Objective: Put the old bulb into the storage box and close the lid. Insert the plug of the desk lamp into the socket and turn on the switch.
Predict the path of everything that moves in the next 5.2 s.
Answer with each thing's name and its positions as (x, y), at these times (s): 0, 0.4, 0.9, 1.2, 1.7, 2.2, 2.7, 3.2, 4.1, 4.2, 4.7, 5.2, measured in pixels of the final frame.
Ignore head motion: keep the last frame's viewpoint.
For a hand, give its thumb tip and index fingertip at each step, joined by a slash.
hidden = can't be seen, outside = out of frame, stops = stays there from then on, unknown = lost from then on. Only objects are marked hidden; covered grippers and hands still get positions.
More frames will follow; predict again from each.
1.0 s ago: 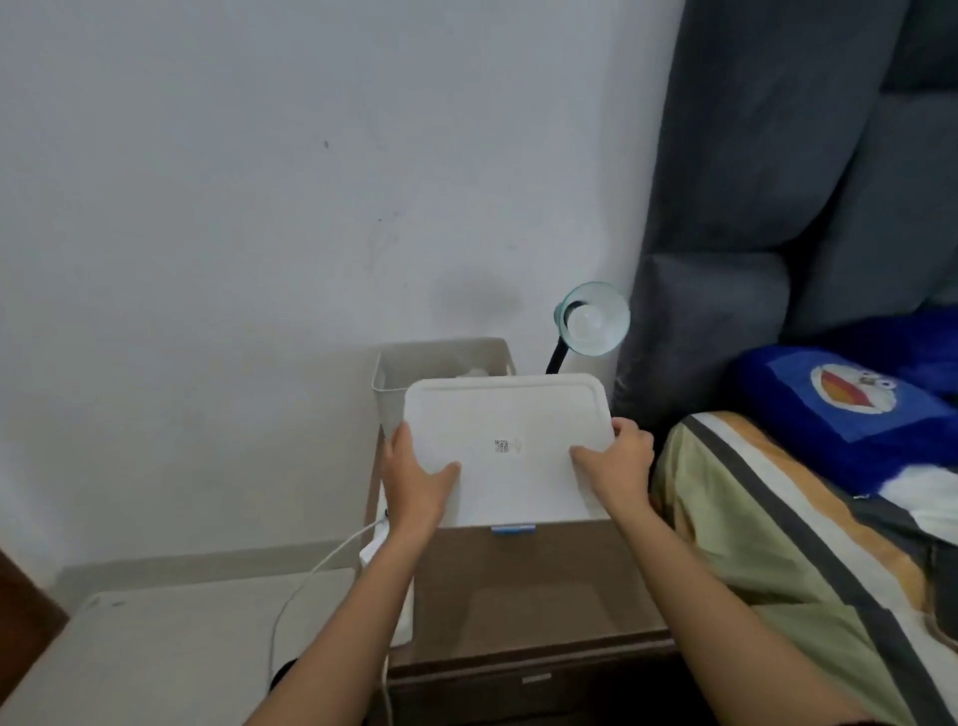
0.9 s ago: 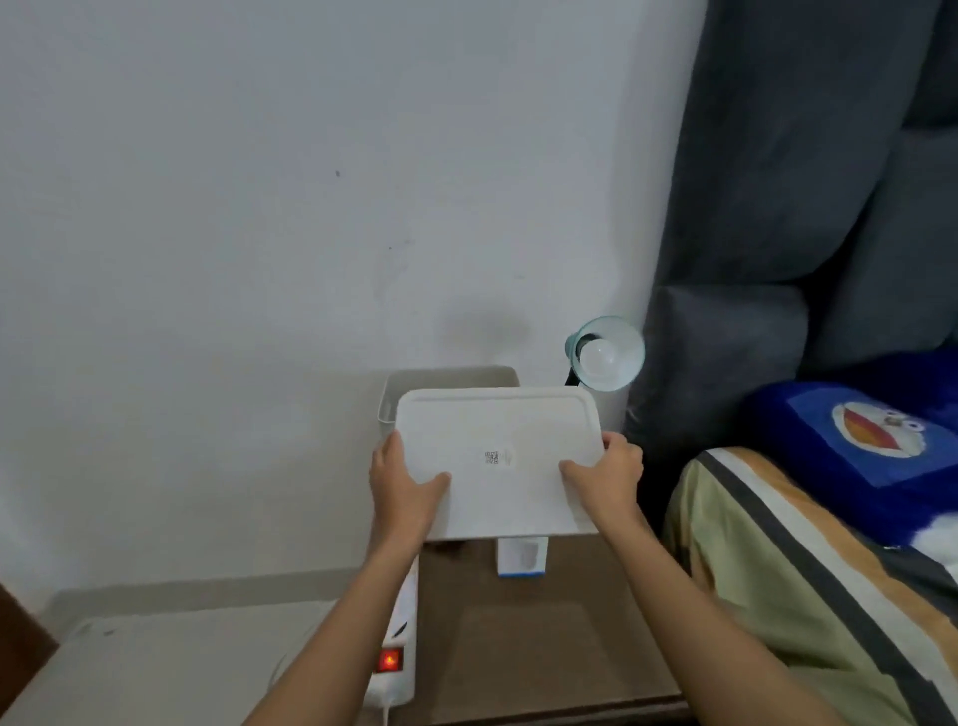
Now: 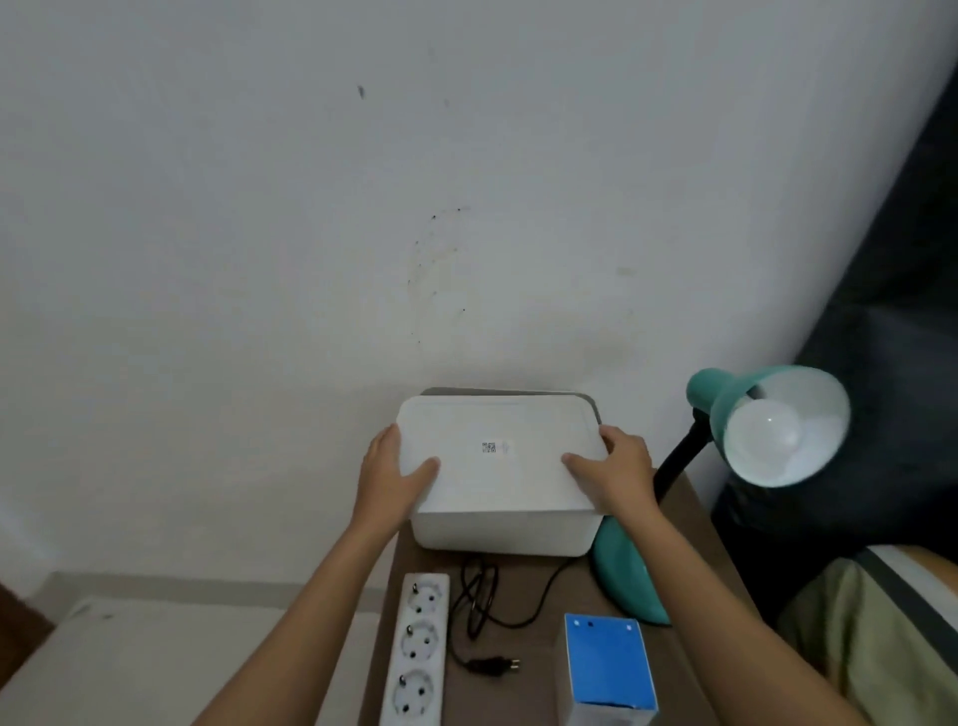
white plastic box lid: (500, 452) (503, 439) (509, 432) stops
black lamp plug: (491, 665) (491, 665) (491, 665) (491, 665) (491, 665) (491, 665) (491, 665) (488, 663) (426, 578) (425, 580) (442, 578) (448, 583)
left hand: (434, 457)/(399, 422) (438, 437)/(410, 408) (445, 429)/(416, 401) (445, 428)/(419, 404) (443, 420)/(413, 399) (436, 433)/(410, 409) (418, 501)/(403, 473) (438, 688)/(424, 621) (438, 688)/(425, 615) (437, 685)/(425, 616) (448, 672)/(444, 623) (470, 667)/(443, 610)
right hand: (557, 455)/(591, 435) (569, 440)/(603, 417) (576, 434)/(610, 413) (580, 433)/(610, 415) (584, 428)/(610, 412) (585, 436)/(612, 422) (563, 502)/(567, 470) (487, 672)/(476, 639) (417, 598)/(417, 580) (415, 596)/(417, 578) (436, 584)/(436, 567) (446, 587)/(447, 573)

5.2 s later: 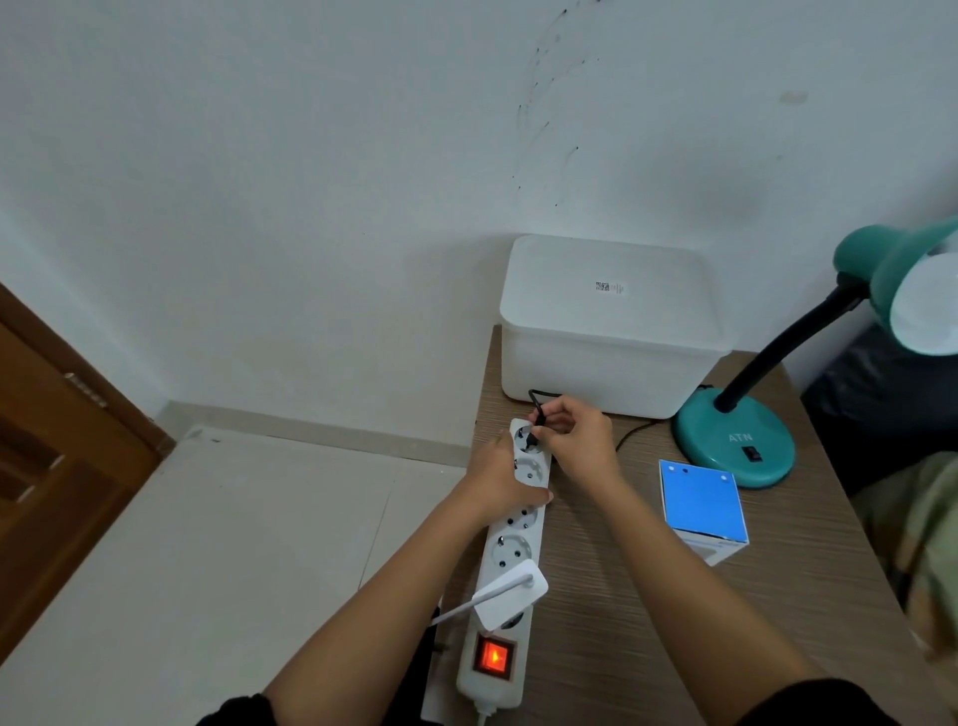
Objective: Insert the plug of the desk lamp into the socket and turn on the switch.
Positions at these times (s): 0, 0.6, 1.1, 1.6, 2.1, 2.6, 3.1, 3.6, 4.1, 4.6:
left hand: (558, 496)/(529, 451) (553, 493)/(525, 448) (550, 493)/(536, 458) (545, 465)/(532, 447) (829, 429)/(783, 389) (754, 466)/(693, 429) (766, 474)/(689, 430) (765, 469)/(690, 429) (760, 470)/(692, 434) (762, 498)/(704, 446)
right hand: (536, 430)/(537, 418) (526, 433)/(528, 425) (525, 432)/(525, 425) (553, 406)/(546, 406) (844, 442)/(828, 435) (776, 446)/(774, 427) (756, 456)/(768, 425) (750, 442)/(782, 410) (744, 442)/(777, 412) (780, 468)/(794, 440)

